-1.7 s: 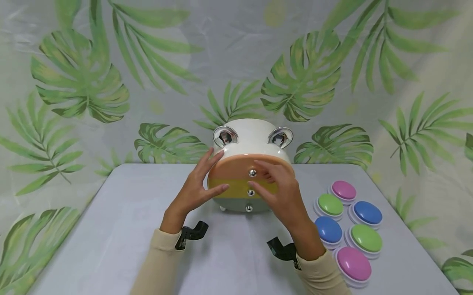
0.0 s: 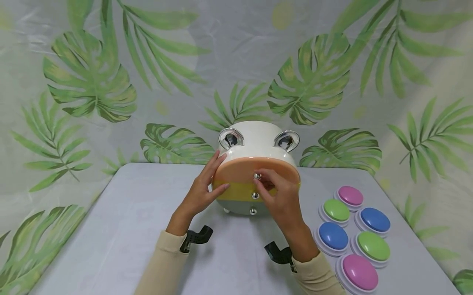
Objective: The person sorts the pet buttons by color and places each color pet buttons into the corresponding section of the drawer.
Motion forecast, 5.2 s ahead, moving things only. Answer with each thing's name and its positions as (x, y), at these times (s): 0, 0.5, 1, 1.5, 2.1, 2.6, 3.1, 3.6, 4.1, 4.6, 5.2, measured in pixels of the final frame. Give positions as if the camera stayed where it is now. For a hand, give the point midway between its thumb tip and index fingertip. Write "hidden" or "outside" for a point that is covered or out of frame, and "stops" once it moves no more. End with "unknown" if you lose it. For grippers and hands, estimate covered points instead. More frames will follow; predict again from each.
orange drawer with silver knob: (256, 170) (256, 172) (256, 173) (257, 175) (256, 177) (256, 179) (257, 181) (258, 184) (257, 188) (257, 191) (259, 194)
right hand: (257, 177) (258, 180) (259, 182) (258, 186) (259, 193) (259, 196) (259, 202) (260, 208) (259, 217) (261, 225) (260, 232)

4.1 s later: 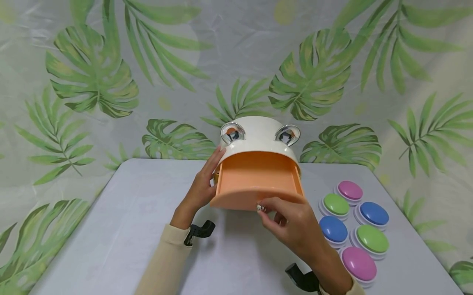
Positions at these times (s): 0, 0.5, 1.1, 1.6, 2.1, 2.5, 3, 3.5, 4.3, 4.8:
right hand: (261, 210) (262, 218) (262, 224) (265, 226) (267, 227) (271, 231) (298, 238) (320, 245) (350, 250) (354, 253)

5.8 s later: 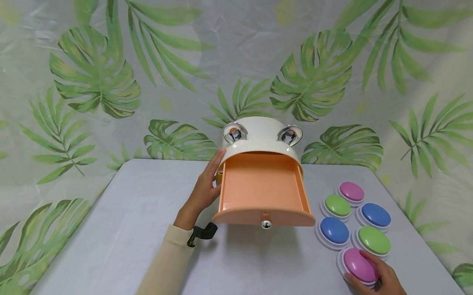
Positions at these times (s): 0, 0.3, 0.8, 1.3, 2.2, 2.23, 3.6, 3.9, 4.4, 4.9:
pink pet button: (359, 266) (360, 266) (359, 264) (354, 259) (349, 230) (349, 229) (310, 185) (296, 179) (275, 176) (257, 182)
right hand: (353, 259) (353, 260) (353, 259) (347, 254) (345, 223) (344, 222) (309, 185) (297, 179) (276, 177) (260, 181)

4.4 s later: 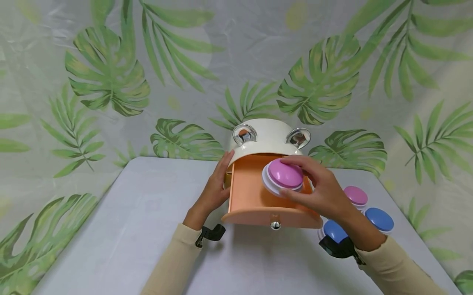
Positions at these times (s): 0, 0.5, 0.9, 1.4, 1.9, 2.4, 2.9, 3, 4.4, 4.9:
pink pet button: (284, 176) (265, 181) (257, 187) (253, 193) stops
right hand: (283, 178) (267, 181) (258, 187) (256, 194) (257, 194) (261, 190) (277, 183) (281, 181) (339, 166) (361, 166)

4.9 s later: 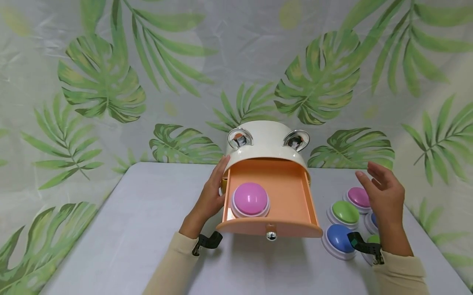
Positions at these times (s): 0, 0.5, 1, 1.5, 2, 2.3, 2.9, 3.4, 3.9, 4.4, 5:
pink pet button: (358, 197) (358, 197) (358, 197) (358, 197) (359, 195) (357, 194) (358, 194) (358, 193) (360, 192) (365, 191) (365, 180)
right hand: (365, 167) (366, 176) (366, 183) (362, 187) (358, 188) (356, 190) (356, 192) (357, 191) (360, 188) (365, 185) (364, 173)

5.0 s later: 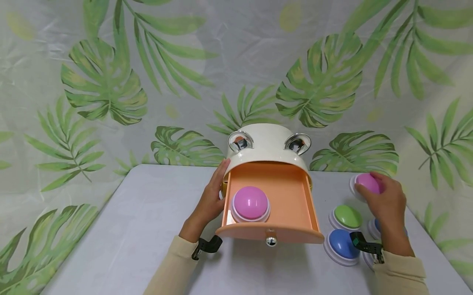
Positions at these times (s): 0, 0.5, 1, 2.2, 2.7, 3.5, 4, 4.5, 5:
pink pet button: (367, 185) (367, 177) (362, 172) (301, 189) (291, 191) (288, 194) stops
right hand: (367, 177) (366, 168) (359, 166) (303, 192) (292, 195) stops

